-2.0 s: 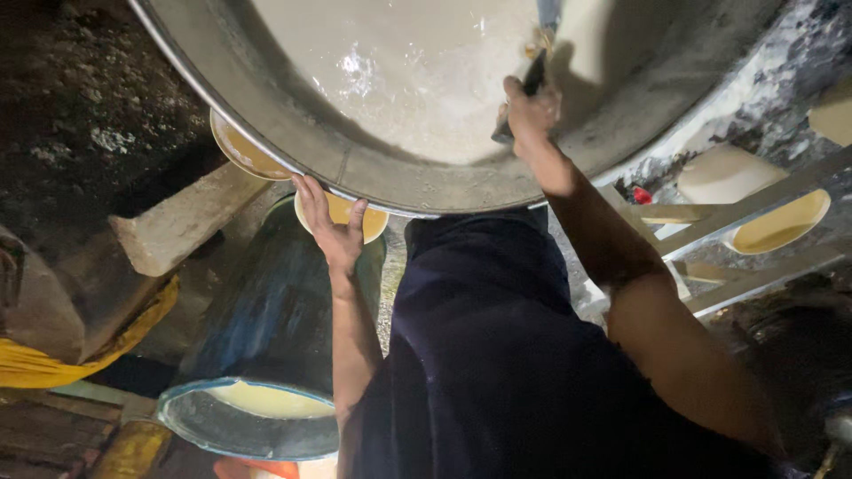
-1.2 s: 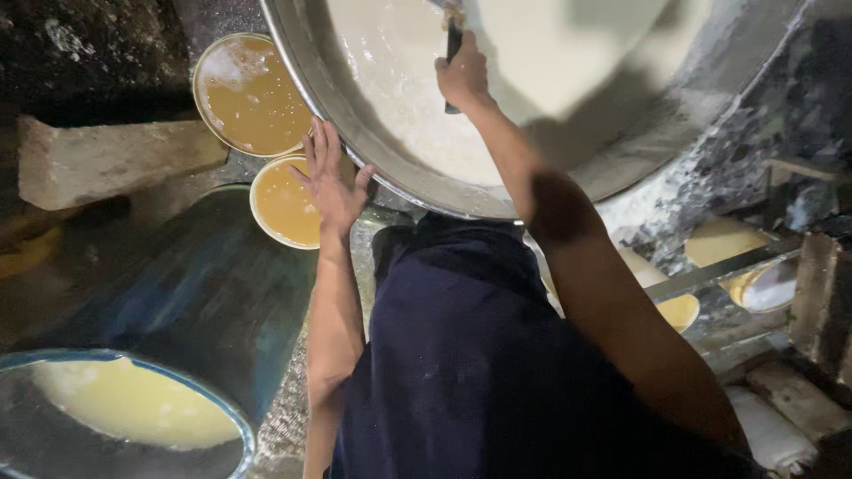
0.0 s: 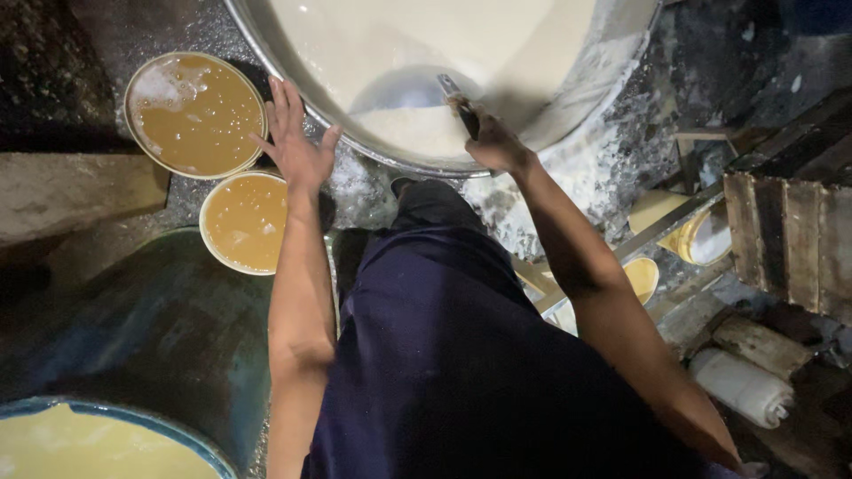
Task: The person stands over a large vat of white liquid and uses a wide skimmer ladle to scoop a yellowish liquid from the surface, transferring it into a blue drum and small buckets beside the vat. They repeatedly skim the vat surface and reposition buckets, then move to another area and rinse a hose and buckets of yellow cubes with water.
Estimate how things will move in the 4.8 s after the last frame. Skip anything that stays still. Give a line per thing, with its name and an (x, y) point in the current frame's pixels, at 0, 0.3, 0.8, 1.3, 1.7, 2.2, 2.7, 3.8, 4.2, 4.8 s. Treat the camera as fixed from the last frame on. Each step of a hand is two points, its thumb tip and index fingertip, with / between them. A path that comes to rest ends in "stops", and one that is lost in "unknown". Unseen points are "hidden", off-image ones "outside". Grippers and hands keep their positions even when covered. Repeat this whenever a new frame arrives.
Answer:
wide metal ladle with black handle: (419, 93) (452, 121) (513, 135) (653, 138) (674, 78) (557, 30) (463, 57) (443, 19) (436, 7) outside
left hand: (340, 132)/(283, 75) (340, 129)/(285, 71) (341, 125)/(287, 67) (342, 121)/(286, 62) (339, 124)/(281, 66) (331, 134)/(277, 81) (318, 142)/(262, 92) (323, 156)/(267, 117) (323, 153)/(267, 115) (321, 145)/(265, 103)
right hand: (471, 139)/(471, 114) (504, 161)/(504, 142) (574, 185)/(576, 154) (733, 209)/(742, 169) (720, 174)/(759, 138) (540, 116)/(559, 108) (463, 156)/(479, 141) unknown

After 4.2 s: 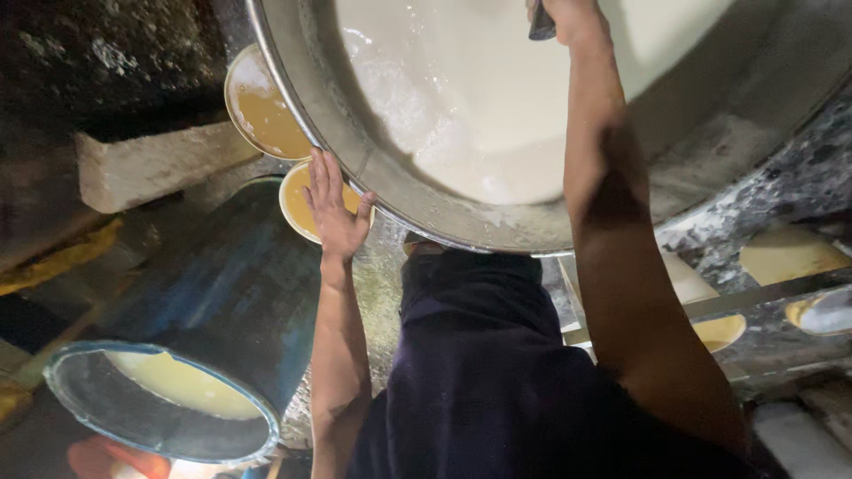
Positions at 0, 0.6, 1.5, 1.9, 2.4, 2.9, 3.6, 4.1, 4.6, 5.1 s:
wide metal ladle with black handle: (541, 19) outside (568, 123) (609, 155) (623, 162) (345, 104) (307, 136) (310, 129) stops
left hand: (376, 191)/(327, 152) (375, 183)/(326, 141) (380, 158)/(330, 109) (384, 154)/(332, 102) (382, 153)/(330, 103) (372, 253)/(358, 224) (348, 248)/(339, 236) (361, 256)/(359, 250) (366, 267)/(359, 256) (365, 266)/(366, 261)
right hand: outside (513, 77)/(520, 58) (590, 175)/(595, 168) (642, 207)/(660, 182) (653, 257)/(676, 226) (434, 232)/(426, 229) (403, 226)/(399, 230) (399, 224)/(392, 227) stops

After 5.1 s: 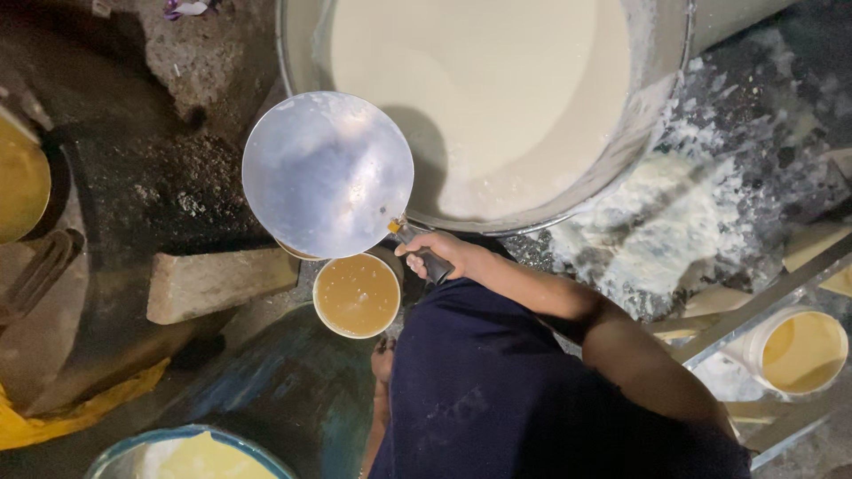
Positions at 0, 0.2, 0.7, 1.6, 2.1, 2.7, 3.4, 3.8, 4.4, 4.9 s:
wide metal ladle with black handle: (330, 177) (330, 178) (331, 177) (330, 191) (149, 274) outside outside (221, 380) (405, 80) (486, 41)
left hand: (393, 323)/(394, 323) (391, 322)/(392, 325) (393, 318)/(398, 319) (385, 317)/(377, 321) (325, 454)/(314, 468) outside outside outside (292, 385)/(283, 392) (354, 221)/(319, 214)
right hand: (408, 247)/(401, 253) (408, 247)/(401, 253) (410, 245)/(405, 251) (417, 247)/(417, 247) (288, 301)/(278, 302) (202, 455)/(193, 450) (300, 475)/(302, 463) (319, 389)/(323, 383) (464, 159)/(468, 164) (462, 121)/(466, 122)

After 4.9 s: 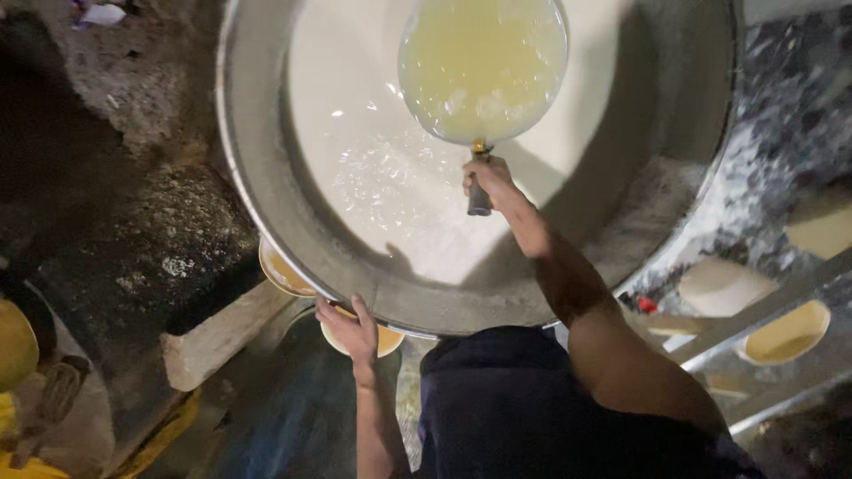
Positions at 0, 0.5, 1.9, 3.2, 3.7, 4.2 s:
wide metal ladle with black handle: (483, 64) (492, 99) (398, 34) (480, 195) (549, 210) (570, 170)
left hand: (356, 297)/(319, 293) (344, 301)/(308, 310) (400, 379)/(395, 379) (406, 306)/(378, 281) stops
right hand: (460, 163)/(465, 162) (465, 166)/(470, 160) (416, 100)/(440, 68) (521, 234)/(529, 209) (594, 231)/(600, 215) (638, 225)/(638, 200)

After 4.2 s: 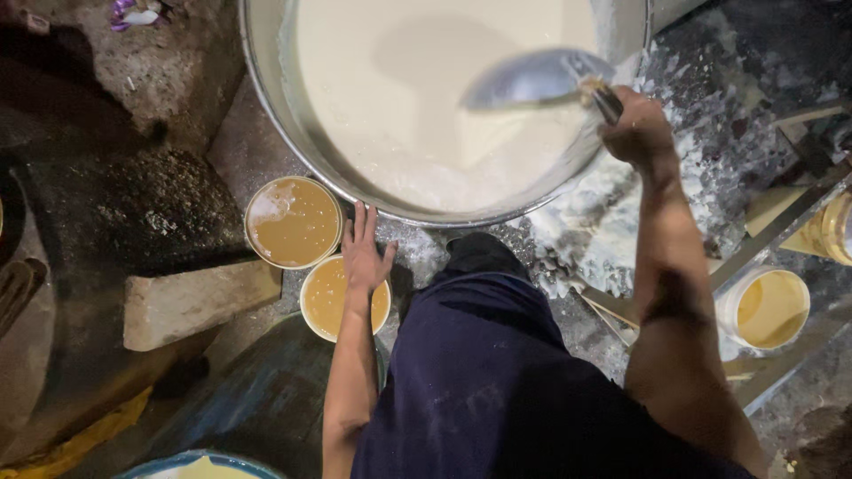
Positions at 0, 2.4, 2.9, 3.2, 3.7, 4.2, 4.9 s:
wide metal ladle with black handle: (539, 80) (404, 112) (382, 100) (367, 123) (428, 160) (499, 182) (662, 155)
left hand: (394, 246)/(370, 205) (404, 262)/(373, 228) (402, 258)/(371, 222) (403, 256)/(371, 221) (400, 247)/(371, 212) (395, 243)/(370, 203) (336, 298)/(304, 279)
right hand: (603, 124)/(599, 100) (385, 79)/(392, 89) (392, 132)/(402, 104) (415, 165)/(419, 137) (468, 189)/(462, 163) (539, 207)/(531, 184) (740, 195)/(730, 174)

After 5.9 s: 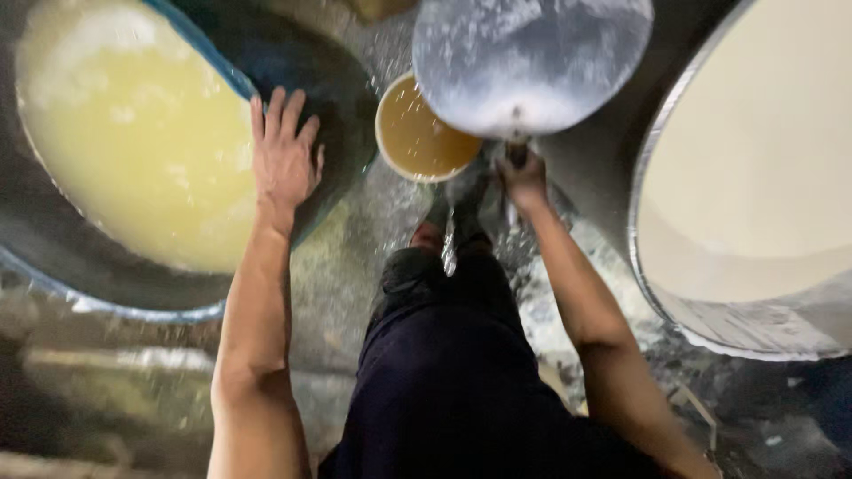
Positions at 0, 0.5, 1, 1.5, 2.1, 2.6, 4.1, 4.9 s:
wide metal ladle with black handle: (530, 56) (452, 127) (434, 142) (507, 252) (730, 421) (830, 422) (638, 418) (844, 204)
left hand: (325, 149)/(319, 119) (306, 169)/(315, 145) (297, 159)/(305, 132) (342, 109)/(330, 77) (398, 197)/(383, 177) (392, 312)/(379, 298) (403, 304)/(393, 289) (362, 288)/(361, 285)
right hand: (495, 151)/(503, 147) (462, 152)/(469, 142) (430, 210)/(432, 208) (473, 326)/(471, 336) (649, 415)/(649, 424) (759, 395)/(755, 394) (591, 418)/(600, 433) (783, 296)/(818, 306)

